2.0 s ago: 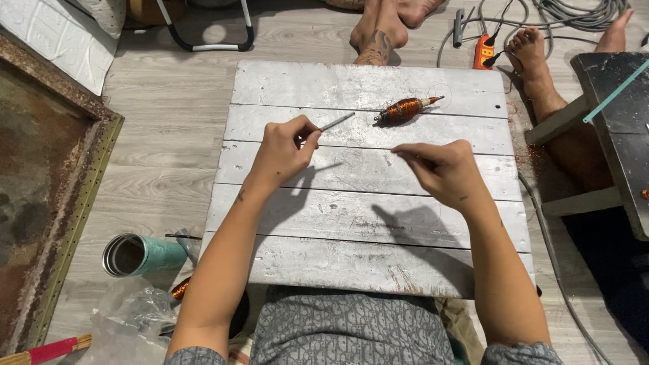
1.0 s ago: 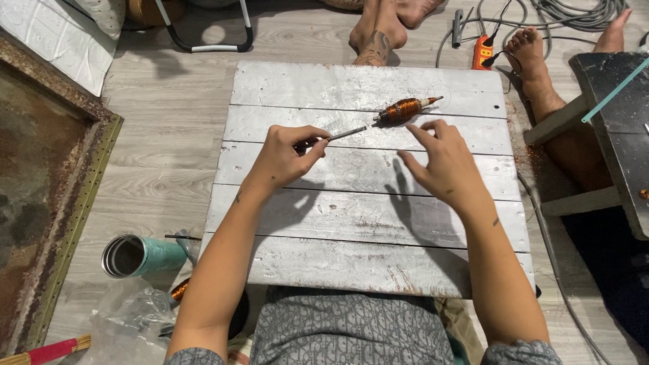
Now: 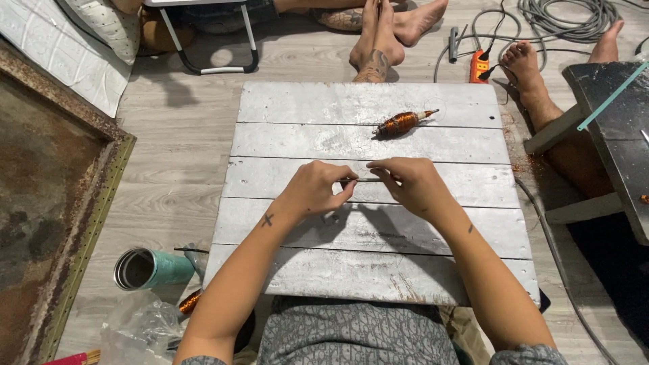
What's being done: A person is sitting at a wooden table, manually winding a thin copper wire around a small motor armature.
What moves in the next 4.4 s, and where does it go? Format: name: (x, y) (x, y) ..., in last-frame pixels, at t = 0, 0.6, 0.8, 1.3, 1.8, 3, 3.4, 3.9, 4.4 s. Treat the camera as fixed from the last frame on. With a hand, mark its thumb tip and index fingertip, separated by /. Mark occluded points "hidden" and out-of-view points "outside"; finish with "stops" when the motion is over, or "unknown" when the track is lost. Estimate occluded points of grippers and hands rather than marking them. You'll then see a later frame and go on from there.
thin gray metal rod: (361, 180) (365, 182) (360, 176) (352, 164) (362, 178) (346, 151) (353, 160) (356, 167) (366, 184)
left hand: (353, 184)/(352, 182) (356, 183)/(359, 183) (356, 179)/(360, 178) (346, 167)/(350, 167) (355, 178)/(358, 177) (338, 158)/(346, 153) (345, 165)/(353, 161) (346, 172)/(355, 167) (357, 182)/(363, 179)
right hand: (377, 170)/(368, 167) (382, 168)/(372, 170) (382, 168)/(370, 168) (373, 179)/(359, 176) (394, 165)/(382, 162) (389, 174)/(382, 174) (362, 181)/(361, 162) (367, 172)/(363, 170) (380, 170)/(368, 168)

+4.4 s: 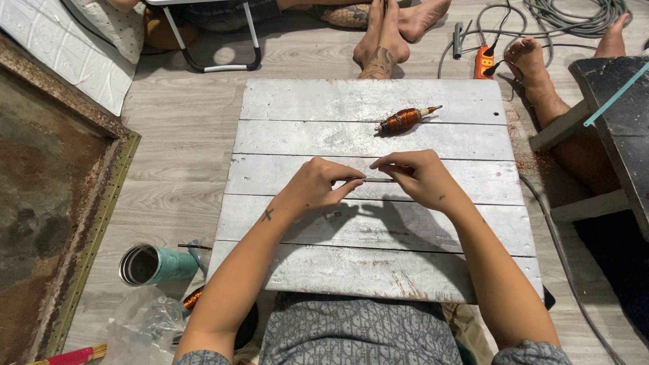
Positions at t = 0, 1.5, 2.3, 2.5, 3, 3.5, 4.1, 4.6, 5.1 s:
thin gray metal rod: (369, 180) (365, 176) (363, 184) (367, 184) (347, 147) (357, 157) (372, 180) (367, 171) (362, 166)
left hand: (360, 179)/(366, 176) (351, 181)/(355, 179) (354, 185)/(359, 183) (359, 185)/(365, 183) (339, 153)/(345, 149) (347, 162)/(355, 157) (363, 181)/(370, 179) (358, 175)/(365, 171) (364, 169)/(362, 172)
right hand: (383, 166)/(372, 165) (381, 175)/(375, 174) (389, 170)/(393, 174) (396, 164)/(407, 173) (388, 170)/(398, 179) (365, 176)/(362, 171) (390, 166)/(380, 164) (384, 175)/(372, 167) (378, 171)/(370, 165)

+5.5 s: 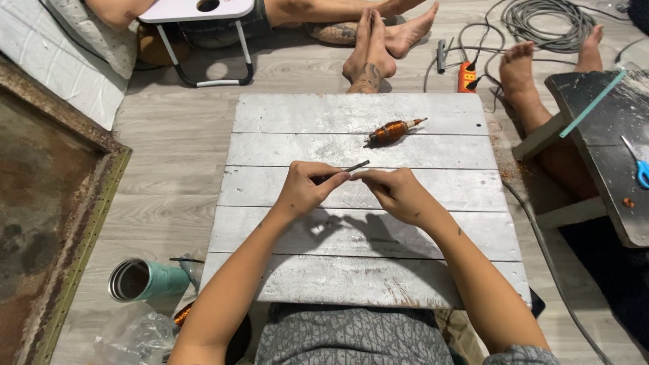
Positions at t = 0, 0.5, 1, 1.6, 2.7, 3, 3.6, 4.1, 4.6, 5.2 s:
thin gray metal rod: (349, 169) (346, 163) (345, 165) (345, 162) (347, 175) (347, 175) (354, 203) (349, 179) (352, 182) (351, 188)
left hand: (349, 173)/(349, 174) (343, 169)/(346, 166) (339, 170)/(345, 168) (338, 166)/(347, 160) (341, 176)/(351, 172) (343, 176)/(351, 173) (350, 203)/(356, 202) (343, 180)/(348, 179) (349, 183)/(350, 193) (347, 191)/(348, 195)
right hand: (367, 179)/(355, 176) (363, 188)/(350, 183) (366, 187)/(352, 185) (367, 184)/(354, 185) (369, 183)/(365, 186) (369, 184)/(364, 187) (371, 182)/(368, 188) (363, 192)/(360, 196) (360, 187)/(359, 198) (366, 192)/(364, 197)

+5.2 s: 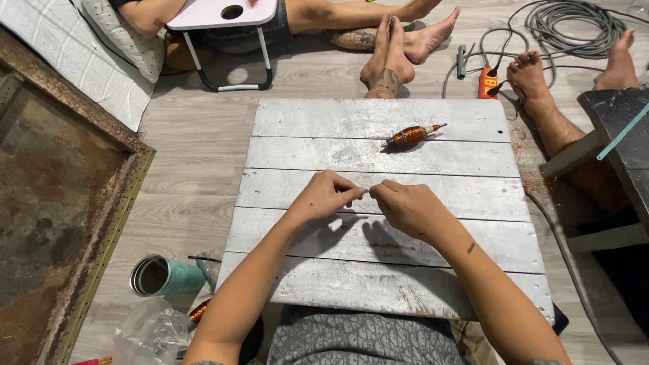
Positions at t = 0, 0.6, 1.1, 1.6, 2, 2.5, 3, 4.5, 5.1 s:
left hand: (361, 193)/(362, 197) (366, 197)/(363, 205) (364, 202)/(360, 209) (357, 181)/(358, 185) (362, 187)/(360, 190) (366, 204)/(361, 205) (359, 184)/(364, 193) (361, 205)/(355, 217) (356, 189)/(356, 205)
right hand: (380, 195)/(378, 200) (377, 197)/(377, 204) (380, 196)/(378, 203) (372, 193)/(365, 196) (373, 192)/(358, 198) (376, 188)/(370, 190) (375, 190)/(364, 190) (375, 198)/(370, 199) (370, 198)/(361, 201)

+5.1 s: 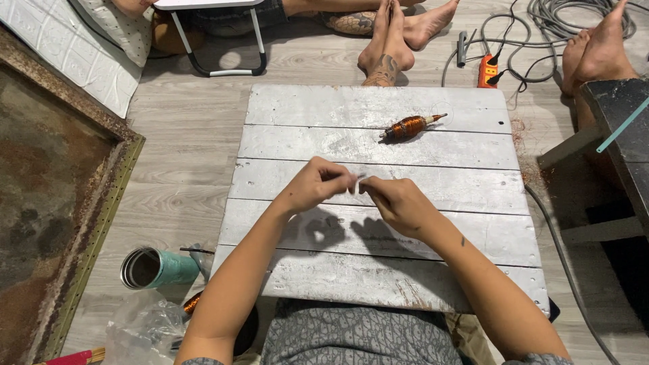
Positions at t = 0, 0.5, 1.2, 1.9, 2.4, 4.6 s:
thin gray metal rod: (359, 177) (357, 178) (359, 186) (364, 197) (360, 175) (370, 168)
left hand: (355, 179)/(355, 195) (354, 180)/(353, 189) (354, 187)/(354, 200) (364, 199)/(354, 213) (358, 180)/(358, 191) (368, 166)/(357, 186)
right hand: (369, 188)/(359, 191) (370, 194)/(367, 195) (375, 188)/(371, 191) (369, 191)/(362, 193) (372, 186)/(369, 191) (591, 241)/outside

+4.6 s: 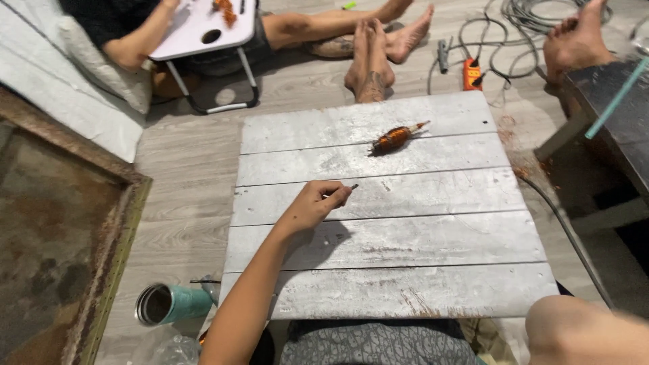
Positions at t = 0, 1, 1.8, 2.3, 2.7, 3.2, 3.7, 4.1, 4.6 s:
thin gray metal rod: (352, 188) (362, 211) (347, 188) (356, 204) (349, 181) (357, 203) (352, 182) (352, 193) (359, 209)
left hand: (349, 186)/(342, 207) (359, 214)/(358, 226) (343, 196)/(348, 195) (350, 205)/(349, 216) (343, 184)/(348, 192) (350, 201)/(352, 211) (343, 183)/(352, 197) (346, 194)/(347, 207) (352, 208)/(352, 223)
right hand: (476, 250)/(486, 167) (370, 193)/(352, 191) (366, 193)/(358, 199) (371, 185)/(363, 189) (367, 193)/(361, 194) (373, 189)/(367, 192) (366, 191)/(354, 194) (368, 193)/(359, 195) (375, 187)/(361, 186)

